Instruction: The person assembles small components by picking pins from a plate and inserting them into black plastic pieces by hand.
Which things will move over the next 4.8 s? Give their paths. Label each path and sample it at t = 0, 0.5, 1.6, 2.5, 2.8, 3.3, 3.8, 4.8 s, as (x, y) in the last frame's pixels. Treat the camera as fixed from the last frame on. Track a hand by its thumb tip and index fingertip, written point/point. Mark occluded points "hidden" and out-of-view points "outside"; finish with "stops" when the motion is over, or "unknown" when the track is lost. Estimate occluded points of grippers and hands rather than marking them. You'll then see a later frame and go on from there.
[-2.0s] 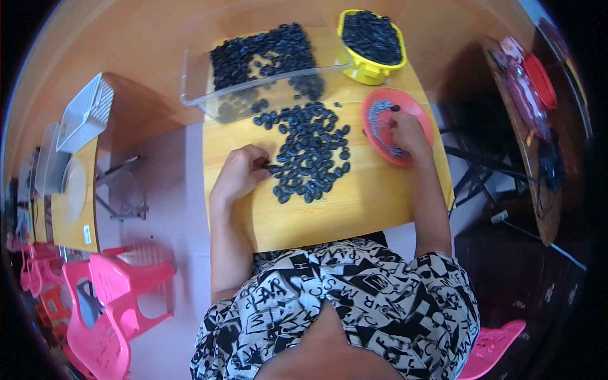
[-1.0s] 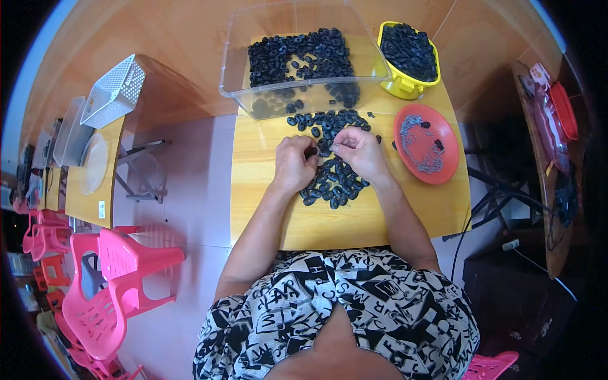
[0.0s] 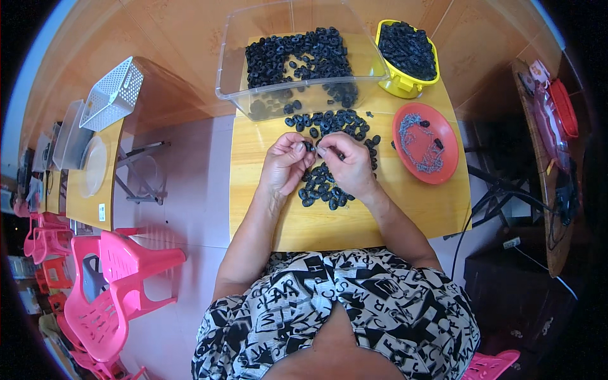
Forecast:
black oval plastic piece: (309, 146) (311, 147) (274, 129) (303, 143) (312, 148) (313, 152) (319, 156) hidden
left hand: (302, 145)/(302, 139) (309, 149)/(308, 145) (272, 134)/(273, 127) (299, 147)/(302, 138) (307, 151)/(310, 143) (313, 158)/(314, 154) (317, 159)/(319, 156) (298, 143)/(293, 133)
right hand: (324, 150)/(325, 147) (324, 152)/(322, 145) (326, 147)/(319, 143) (326, 143)/(322, 138) (321, 149)/(321, 143) (318, 154)/(321, 151) (327, 155)/(327, 154) (433, 73)/(432, 72)

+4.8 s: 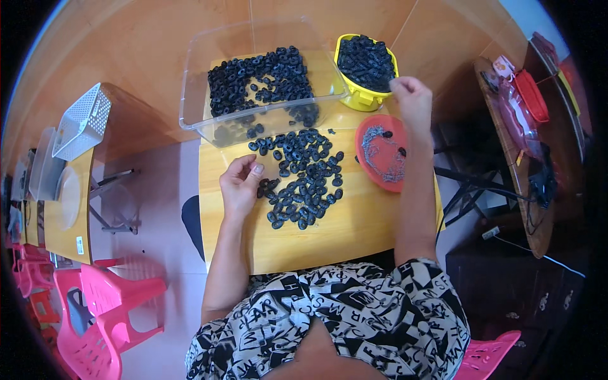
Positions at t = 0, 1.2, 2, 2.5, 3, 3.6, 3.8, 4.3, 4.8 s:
black oval plastic piece: hidden hidden hidden (264, 167) (265, 168) (267, 168) (270, 168) (266, 166) (232, 153)
small metal pin: hidden hidden (311, 150) (294, 165) (288, 165) (276, 173) (276, 172) hidden hidden
left hand: (263, 167)/(257, 157) (251, 170)/(248, 161) (255, 166)/(256, 155) (266, 170)/(266, 161) (266, 168)/(272, 156) (263, 168)/(265, 164) (265, 168)/(268, 164) (261, 166)/(266, 157) (228, 157)/(229, 153)
right hand: (392, 84)/(391, 84) (402, 146)/(402, 145) (312, 149)/(309, 146) (299, 165)/(294, 160) (293, 169)/(290, 164) (284, 179)/(283, 173) (285, 179)/(282, 175) (292, 164)/(296, 160) (288, 160)/(284, 158)

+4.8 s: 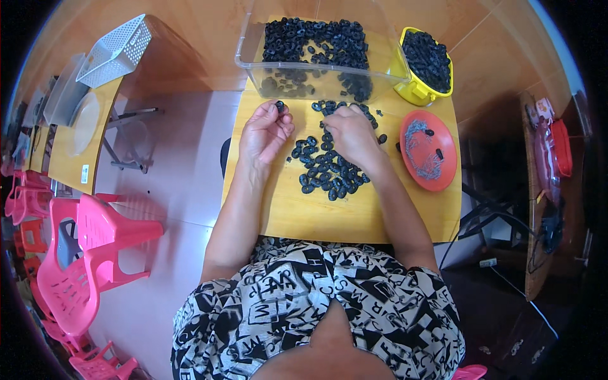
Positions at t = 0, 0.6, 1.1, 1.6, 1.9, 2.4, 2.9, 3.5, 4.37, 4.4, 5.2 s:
black oval plastic piece: (279, 105) (299, 115) (318, 131) (320, 136) (326, 143) (325, 142) (429, 79) hidden hidden hidden hidden
black oval plastic piece: hidden hidden hidden hidden hidden hidden hidden (301, 146) (300, 142) (300, 142) (316, 130)
left hand: (274, 108)/(277, 104) (293, 116)/(298, 113) (314, 130)/(320, 125) (318, 137)/(323, 133) (323, 142)/(327, 139) (322, 139)/(327, 135) (306, 132)/(300, 126) (302, 160)/(309, 142) (308, 147)/(308, 133) (309, 147)/(309, 134) (315, 134)/(317, 124)
right hand: (334, 127)/(330, 125) (333, 128)/(330, 123) (330, 133)/(328, 125) (326, 139)/(326, 136) (334, 145)/(333, 140) (329, 144)/(328, 140) (430, 81)/(434, 78) (453, 108)/(453, 105) (430, 141)/(428, 133) (428, 140)/(426, 131) (339, 137)/(335, 132)

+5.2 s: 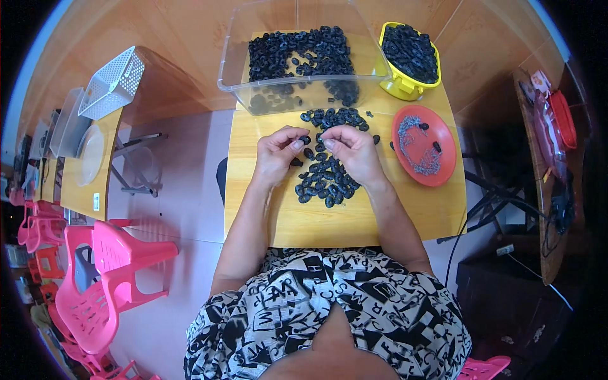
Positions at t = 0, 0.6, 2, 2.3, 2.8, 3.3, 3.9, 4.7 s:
black oval plastic piece: (305, 140) (314, 148) (264, 121) (257, 119) (259, 119) (267, 121) (274, 119) (274, 120)
left hand: (304, 144)/(306, 134) (312, 151)/(317, 145) (261, 126)/(264, 118) (254, 123)/(258, 116) (254, 122)/(258, 117) (263, 124)/(266, 120) (270, 121)/(274, 117) (268, 122)/(274, 118)
right hand: (327, 144)/(323, 140) (324, 150)/(320, 147) (332, 149)/(325, 143) (322, 163)/(314, 161) (318, 154)/(312, 153) (321, 165)/(312, 161) (334, 174)/(330, 169) (348, 190)/(343, 182)

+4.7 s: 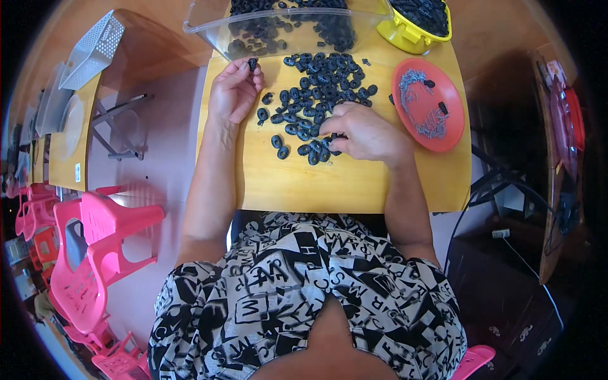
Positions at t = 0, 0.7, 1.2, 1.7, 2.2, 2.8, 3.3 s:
black oval plastic piece: (253, 64) (256, 66) (255, 66) (257, 65) (280, 81) (315, 107) (319, 107)
left hand: (246, 66)/(253, 61) (249, 69)/(255, 64) (249, 69)/(255, 63) (250, 68)/(257, 62) (275, 86)/(282, 77) (314, 109)/(317, 102) (315, 109)/(320, 104)
right hand: (338, 146)/(332, 136) (356, 106)/(353, 100) (360, 98)/(354, 91) (366, 110)/(361, 104) (357, 102)/(358, 98) (329, 103)/(328, 96) (332, 107)/(327, 99)

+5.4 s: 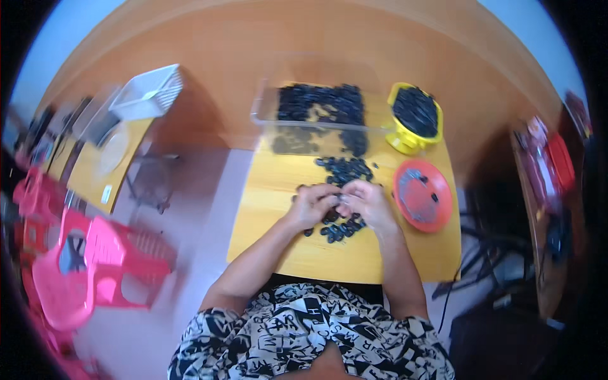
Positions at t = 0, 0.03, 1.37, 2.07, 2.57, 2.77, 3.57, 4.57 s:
black oval plastic piece: (339, 199) (340, 198) (366, 174) (437, 133) hidden hidden hidden hidden
right hand: (344, 197)/(343, 195) (345, 198)/(344, 195) (369, 174)/(368, 171) (437, 139)/(440, 133) (432, 140)/(430, 142) (433, 139)/(432, 140) (441, 145)/(437, 142) (443, 129)/(441, 130)

